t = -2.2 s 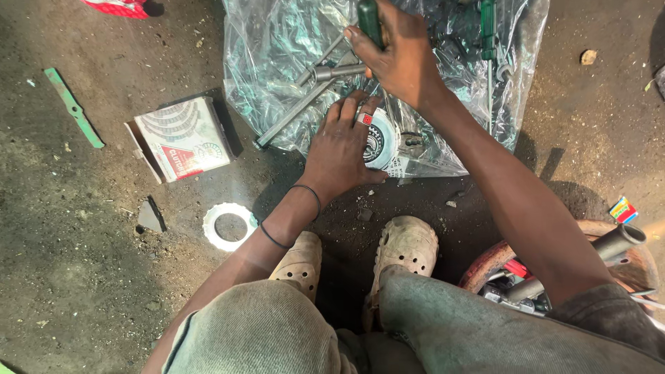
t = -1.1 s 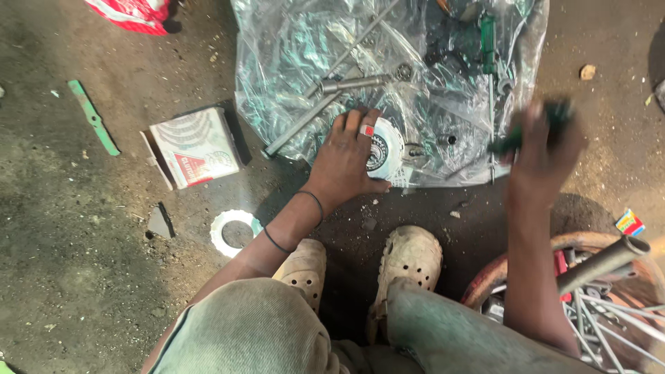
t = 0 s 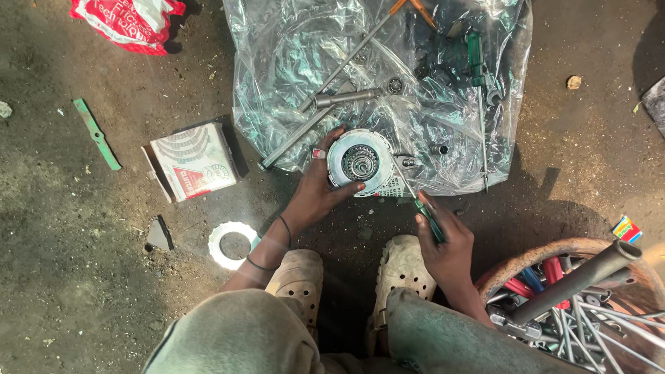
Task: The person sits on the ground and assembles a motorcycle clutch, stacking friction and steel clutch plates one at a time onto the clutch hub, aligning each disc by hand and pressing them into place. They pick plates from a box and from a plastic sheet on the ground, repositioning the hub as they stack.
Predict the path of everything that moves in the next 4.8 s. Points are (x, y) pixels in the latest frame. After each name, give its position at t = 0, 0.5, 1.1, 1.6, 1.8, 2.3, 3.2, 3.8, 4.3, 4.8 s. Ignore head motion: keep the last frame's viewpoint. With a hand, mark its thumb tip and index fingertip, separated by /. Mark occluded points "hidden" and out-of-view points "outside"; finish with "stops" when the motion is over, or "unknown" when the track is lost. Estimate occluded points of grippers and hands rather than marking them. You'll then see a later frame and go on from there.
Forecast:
green-handled screwdriver: (419, 204) (414, 194) (417, 191) (415, 193) (417, 189) (433, 186) (433, 149) (421, 201) (427, 189) (429, 193)
left hand: (362, 187)/(339, 129) (359, 182)/(341, 127) (359, 181)/(341, 127) (361, 180)/(342, 126) (361, 181)/(339, 126) (368, 178)/(356, 143) (359, 178)/(359, 133) (364, 196)/(337, 129) stops
right hand: (418, 215)/(422, 190) (416, 210)/(418, 184) (418, 207)/(420, 182) (415, 207)/(419, 182) (416, 204)/(419, 181) (429, 202)/(439, 180) (436, 171)/(440, 152) (425, 218)/(428, 198) (444, 204)/(438, 189) (447, 206)/(439, 192)

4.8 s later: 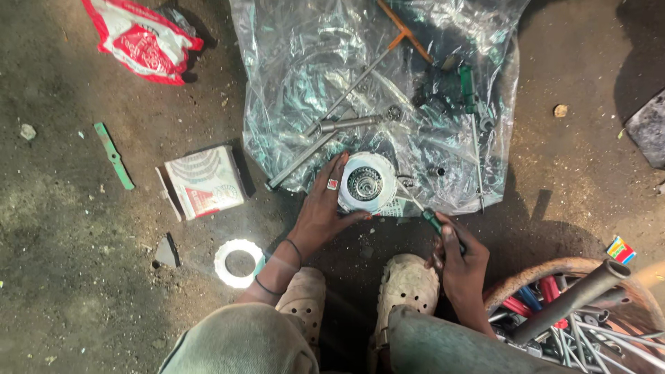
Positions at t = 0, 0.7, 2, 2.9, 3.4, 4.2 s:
green-handled screwdriver: (427, 213) (422, 208) (431, 223) (422, 187) (413, 189) hidden
left hand: (366, 216)/(343, 154) (367, 216)/(341, 155) (367, 218)/(346, 155) (362, 211)/(335, 148) (362, 210)/(328, 149) (381, 175)/(380, 145)
right hand: (445, 226)/(437, 212) (440, 222)/(432, 209) (449, 233)/(440, 221) (472, 188)/(434, 189) (433, 205)/(427, 194) (371, 119)/(383, 136)

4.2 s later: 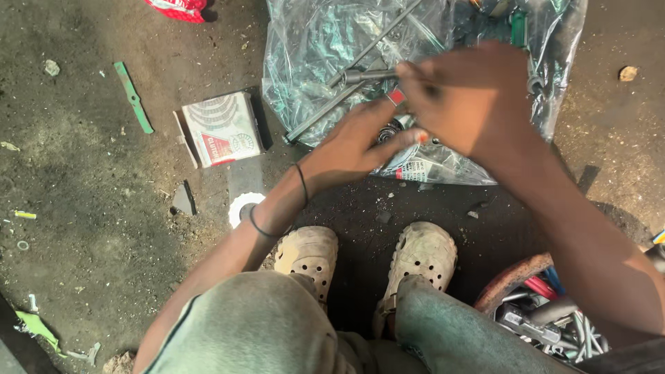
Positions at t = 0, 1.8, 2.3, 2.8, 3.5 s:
green-handled screwdriver: hidden (406, 110) (412, 107) (423, 171) (422, 172)
left hand: (413, 135)/(415, 103) (404, 123)/(408, 99) (413, 127)/(436, 93) (404, 174)/(416, 164) (438, 195)/(446, 179)

